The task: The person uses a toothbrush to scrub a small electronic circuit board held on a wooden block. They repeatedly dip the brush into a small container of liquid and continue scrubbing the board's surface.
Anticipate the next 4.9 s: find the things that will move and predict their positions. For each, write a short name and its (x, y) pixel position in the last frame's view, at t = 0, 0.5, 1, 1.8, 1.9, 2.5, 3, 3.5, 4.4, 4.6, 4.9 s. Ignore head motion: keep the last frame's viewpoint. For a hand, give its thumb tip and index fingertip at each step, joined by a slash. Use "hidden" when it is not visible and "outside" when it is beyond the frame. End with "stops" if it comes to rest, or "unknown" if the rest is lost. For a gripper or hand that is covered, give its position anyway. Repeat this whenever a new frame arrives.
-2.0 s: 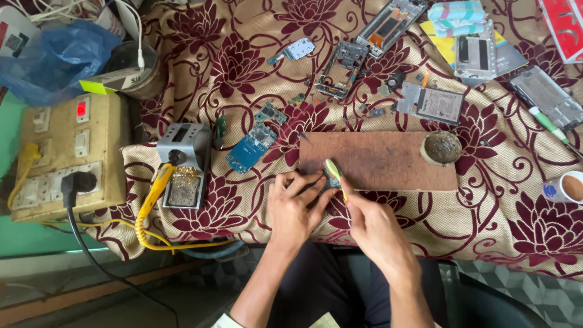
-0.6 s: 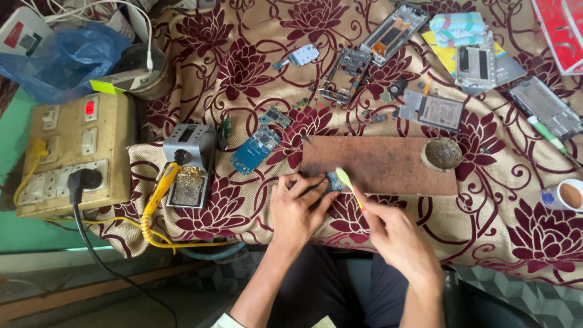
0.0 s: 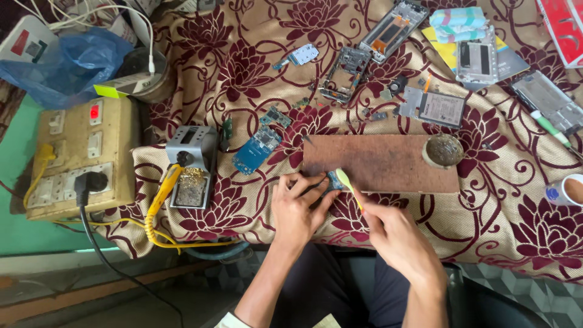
yellow and green toothbrush: (356, 198) (352, 195) (348, 190) (357, 188) (361, 192) (356, 197) (359, 199) (359, 196) (347, 190) (343, 193) (359, 209)
right hand: (365, 215)/(353, 187) (366, 217)/(357, 190) (360, 207)/(353, 189) (364, 208)/(357, 191) (368, 205)/(361, 187) (364, 212)/(355, 195) (366, 212)/(361, 219) (363, 209)/(369, 223) (351, 202)/(351, 209) (353, 203)/(352, 217) (365, 218)/(356, 226)

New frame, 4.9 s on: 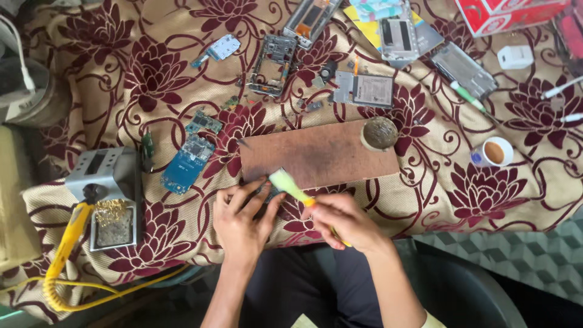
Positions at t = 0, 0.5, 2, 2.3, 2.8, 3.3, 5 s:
yellow and green toothbrush: (307, 201) (340, 180) (291, 197) (290, 194) (291, 194) (313, 175) (314, 185)
small blue circuit board with silver shields: (272, 189) (280, 190) (276, 204) (274, 206) (274, 211) (285, 193) hidden
left hand: (278, 197)/(268, 185) (276, 197)/(272, 181) (281, 207)/(274, 201) (280, 206)/(273, 202) (278, 204)/(273, 208) (286, 213)/(270, 190) unknown
right hand: (314, 208)/(307, 219) (316, 199)/(330, 198) (287, 210)/(298, 213) (288, 205)/(299, 211) (286, 207)/(300, 214) (301, 191)/(302, 196) (315, 202)/(309, 202)

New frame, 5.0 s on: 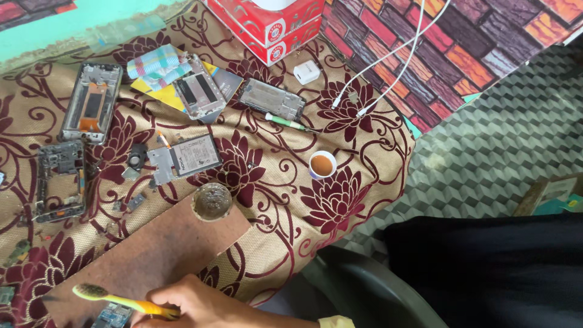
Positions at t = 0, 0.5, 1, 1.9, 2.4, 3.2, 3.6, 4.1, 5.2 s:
yellow and green toothbrush: (138, 305) (132, 309) (125, 309) (131, 315) (131, 322) outside (176, 286) (145, 311) (303, 233)
small blue circuit board with silver shields: hidden hidden (100, 323) outside outside outside (93, 324) (117, 310) (104, 308)
right hand: (144, 327)/(143, 326) (157, 323)/outside outside (141, 318)/outside (140, 322)/outside (346, 284)/(338, 272) (150, 285)/(175, 301) (127, 317)/(161, 317) (293, 218)/(298, 190)

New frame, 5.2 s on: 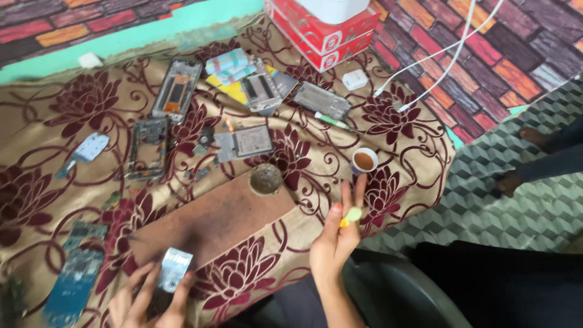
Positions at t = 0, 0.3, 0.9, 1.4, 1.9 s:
yellow and green toothbrush: (346, 221) (274, 231) (250, 236) (314, 223) (217, 269)
left hand: (188, 280)/(159, 268) (181, 276)/(153, 263) (174, 277)/(148, 268) stops
right hand: (338, 206)/(343, 183) (257, 223)/(245, 217) (250, 247)/(232, 245) (312, 228)/(313, 252) (195, 267)/(219, 279)

